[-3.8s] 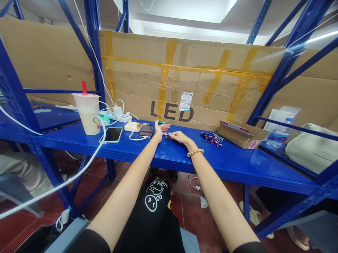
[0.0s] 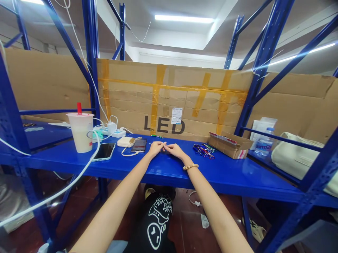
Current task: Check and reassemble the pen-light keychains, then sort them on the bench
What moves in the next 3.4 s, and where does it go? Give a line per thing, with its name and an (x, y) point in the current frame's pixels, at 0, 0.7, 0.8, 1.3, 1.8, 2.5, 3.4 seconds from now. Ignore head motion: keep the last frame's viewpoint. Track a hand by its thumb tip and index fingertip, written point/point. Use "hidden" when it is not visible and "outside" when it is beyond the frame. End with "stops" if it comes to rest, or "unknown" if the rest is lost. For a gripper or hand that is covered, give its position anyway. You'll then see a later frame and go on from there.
left hand: (166, 142)/(166, 143) (166, 142)/(166, 143) (166, 142)/(166, 143) (164, 141)/(164, 142) (160, 138)/(161, 139) (157, 133)/(162, 138) (158, 134)/(162, 138)

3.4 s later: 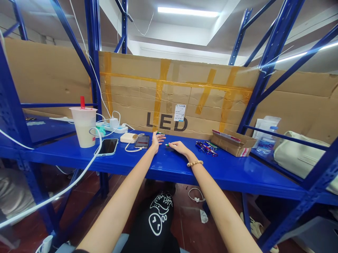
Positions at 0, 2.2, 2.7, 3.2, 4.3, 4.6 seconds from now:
green pen-light keychain: (167, 145) (167, 146) (168, 146) (171, 143) (191, 146) (196, 147)
left hand: (161, 130)/(165, 135) (163, 131)/(166, 135) (164, 132)/(166, 136) (164, 133)/(166, 136) (168, 138)/(168, 139) (170, 142)/(170, 142)
right hand: (167, 143)/(166, 148) (166, 143)/(166, 149) (168, 141)/(170, 150) (171, 142)/(171, 145) (185, 145)/(185, 143) (168, 143)/(169, 141)

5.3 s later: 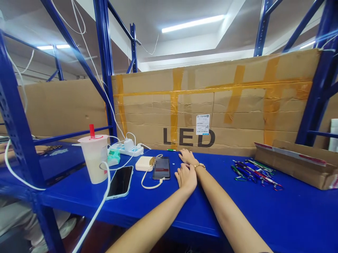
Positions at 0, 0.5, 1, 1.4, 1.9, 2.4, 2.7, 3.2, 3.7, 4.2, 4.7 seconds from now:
green pen-light barrel: (172, 150) (169, 150) (166, 150) (179, 158) (202, 171) (203, 175) stops
left hand: (190, 165)/(191, 167) (177, 161)/(178, 160) (182, 162)/(182, 161) (188, 169)/(188, 161) (204, 173)/(201, 173) (207, 176)/(203, 176) stops
right hand: (178, 154)/(178, 151) (161, 151)/(161, 148) (165, 154)/(165, 153) (187, 169)/(187, 167) (191, 151)/(188, 148) (185, 150)/(184, 149) (185, 149)/(183, 148) (183, 147)/(183, 149) (182, 151)/(181, 151) (188, 151)/(186, 151) (186, 150)/(186, 150)

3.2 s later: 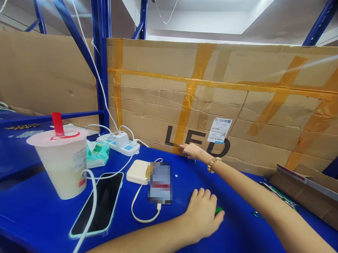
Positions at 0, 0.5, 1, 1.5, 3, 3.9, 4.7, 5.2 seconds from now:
green carabiner with end cap: (193, 161) (193, 161) (193, 161) hidden (195, 159) hidden (199, 178) (199, 178)
right hand: (188, 154)/(188, 156) (187, 160)/(185, 159) (196, 162)/(193, 161) (192, 158)/(190, 158) (197, 157)/(196, 156) (193, 160)/(192, 158) (194, 158)/(192, 157) (189, 157)/(193, 156)

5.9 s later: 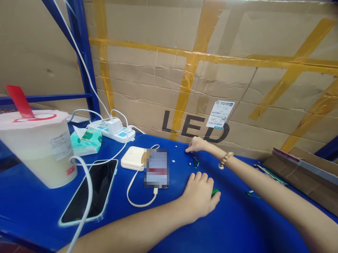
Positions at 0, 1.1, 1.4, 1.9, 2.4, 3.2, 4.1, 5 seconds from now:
green pen-light barrel: (215, 192) (215, 192) (215, 190) (215, 188) (218, 179) (220, 183) (218, 181) (217, 177)
small silver button battery: (176, 146) (176, 146) (176, 146) (179, 151) (251, 163) (296, 182) hidden hidden
small silver button battery: hidden hidden hidden hidden (195, 150) (195, 150) (192, 149) (230, 170)
right hand: (187, 151)/(191, 152) (190, 153)/(189, 155) (187, 150)/(187, 152) (178, 151)/(178, 151) (224, 162)/(223, 162) (243, 188)/(234, 184) (192, 150)/(190, 149) (226, 169)/(223, 176)

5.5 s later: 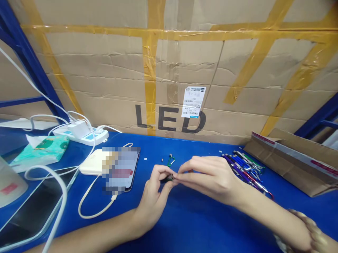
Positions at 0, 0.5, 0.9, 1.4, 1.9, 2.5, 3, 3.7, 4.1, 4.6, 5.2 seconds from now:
green pen-light barrel: (168, 179) (163, 171) (163, 169) (166, 174) (170, 172) (165, 166) hidden hidden (169, 181) (165, 181) (167, 181)
green carabiner with end cap: (171, 160) (171, 160) (171, 160) (171, 160) (171, 160) (171, 160) (187, 162) (211, 188) (195, 202) (193, 198) (188, 197)
small silver button battery: (162, 160) hidden hidden hidden (174, 170) hidden hidden hidden hidden hidden hidden
left hand: (173, 178)/(171, 175) (168, 168)/(167, 163) (167, 167)/(171, 176) (169, 171)/(174, 177) (173, 172)/(179, 176) (167, 165)/(171, 163) (179, 177)/(180, 186) (188, 200)/(193, 195) (195, 206)/(192, 210) (188, 193)/(187, 205) (194, 204)/(190, 207)
right hand: (181, 180)/(176, 181) (178, 179)/(168, 168) (170, 164)/(165, 156) (169, 161)/(169, 161) (178, 173)/(177, 175) (181, 150)/(180, 147) (185, 167)/(181, 165) (211, 191)/(197, 181) (203, 198)/(194, 187) (199, 207)/(188, 191) (200, 209)/(185, 196)

